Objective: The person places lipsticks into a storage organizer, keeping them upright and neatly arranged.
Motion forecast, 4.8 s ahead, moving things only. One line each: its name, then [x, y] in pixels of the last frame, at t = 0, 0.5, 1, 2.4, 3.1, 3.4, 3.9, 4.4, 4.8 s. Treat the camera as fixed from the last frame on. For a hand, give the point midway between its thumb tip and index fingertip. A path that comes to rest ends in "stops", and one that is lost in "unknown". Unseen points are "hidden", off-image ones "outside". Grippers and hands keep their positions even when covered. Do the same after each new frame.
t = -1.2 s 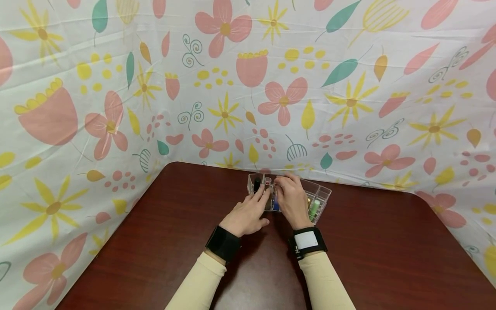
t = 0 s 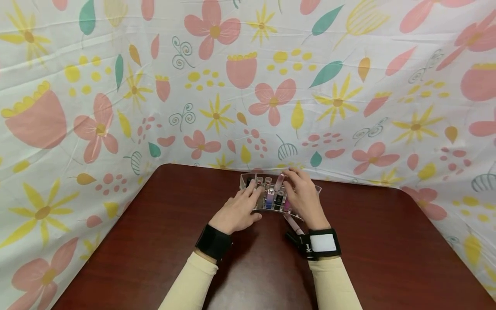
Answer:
left hand: [269, 201] [274, 190] [274, 193] [277, 195] [299, 212] [299, 219] [301, 226] [290, 229] [289, 218]
right hand: [291, 176] [303, 175] [284, 183] [288, 186] [304, 218] [308, 229] [309, 232] [308, 235] [307, 221]

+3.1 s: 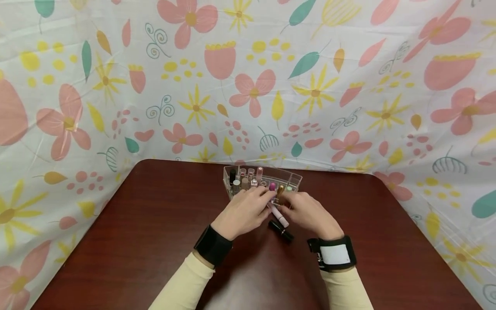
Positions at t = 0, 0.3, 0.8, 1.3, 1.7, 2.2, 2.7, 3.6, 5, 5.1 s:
pale pink lipstick tube: [278, 215] [278, 215] [278, 216] [276, 220] [273, 208] [274, 185] [290, 190] [278, 196] [281, 189] [283, 186]
left hand: [281, 201] [281, 208] [284, 214] [273, 218] [272, 207] [269, 184] [276, 190] [274, 179] [287, 184] [287, 183]
right hand: [286, 207] [291, 217] [291, 220] [290, 223] [289, 209] [290, 189] [306, 188] [281, 201] [288, 175] [291, 173]

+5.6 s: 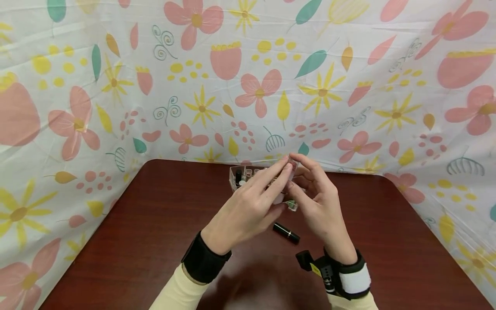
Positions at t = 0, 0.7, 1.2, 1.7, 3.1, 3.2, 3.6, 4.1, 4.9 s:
pale pink lipstick tube: hidden [283, 169] [288, 166] [278, 170] [271, 172] [271, 172] [275, 172] stops
black lipstick with gold band: [287, 233] [287, 233] [284, 232] [282, 231] [280, 232] [280, 232] [281, 230] [274, 203] [277, 179]
left hand: [295, 185] [288, 185] [296, 231] [287, 236] [284, 235] [284, 234] [284, 230] [276, 201] [273, 180]
right hand: [296, 169] [293, 163] [296, 160] [286, 169] [280, 173] [280, 172] [283, 171] [284, 175] [299, 183]

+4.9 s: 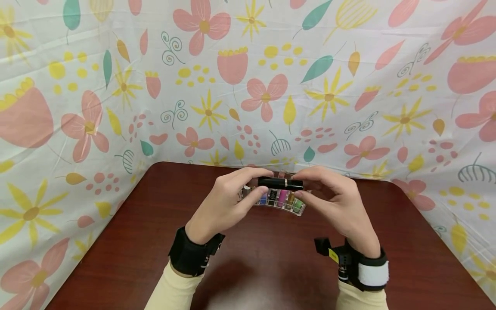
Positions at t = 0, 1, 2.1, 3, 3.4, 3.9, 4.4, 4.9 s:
black lipstick with gold band: [281, 183] [290, 199] [289, 198] [286, 188] [285, 189] [282, 186] [279, 186] [292, 174]
left hand: [277, 184] [280, 198] [286, 198] [292, 191] [291, 187] [291, 186] [288, 186] [280, 183]
right hand: [303, 188] [323, 209] [309, 201] [297, 184] [298, 177] [288, 176] [285, 178] [299, 166]

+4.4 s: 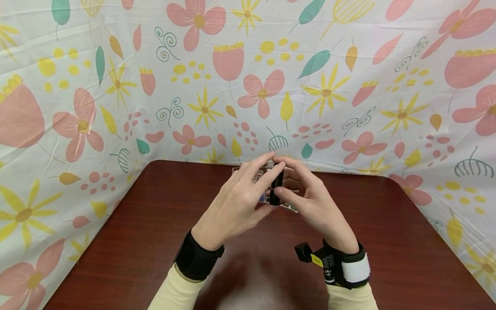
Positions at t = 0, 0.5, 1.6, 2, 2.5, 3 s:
black lipstick with gold band: [277, 183] [290, 172] [290, 179] [289, 180] stops
left hand: [285, 184] [277, 180] [266, 202] unknown
right hand: [282, 175] [296, 163] [297, 174] [296, 176] stops

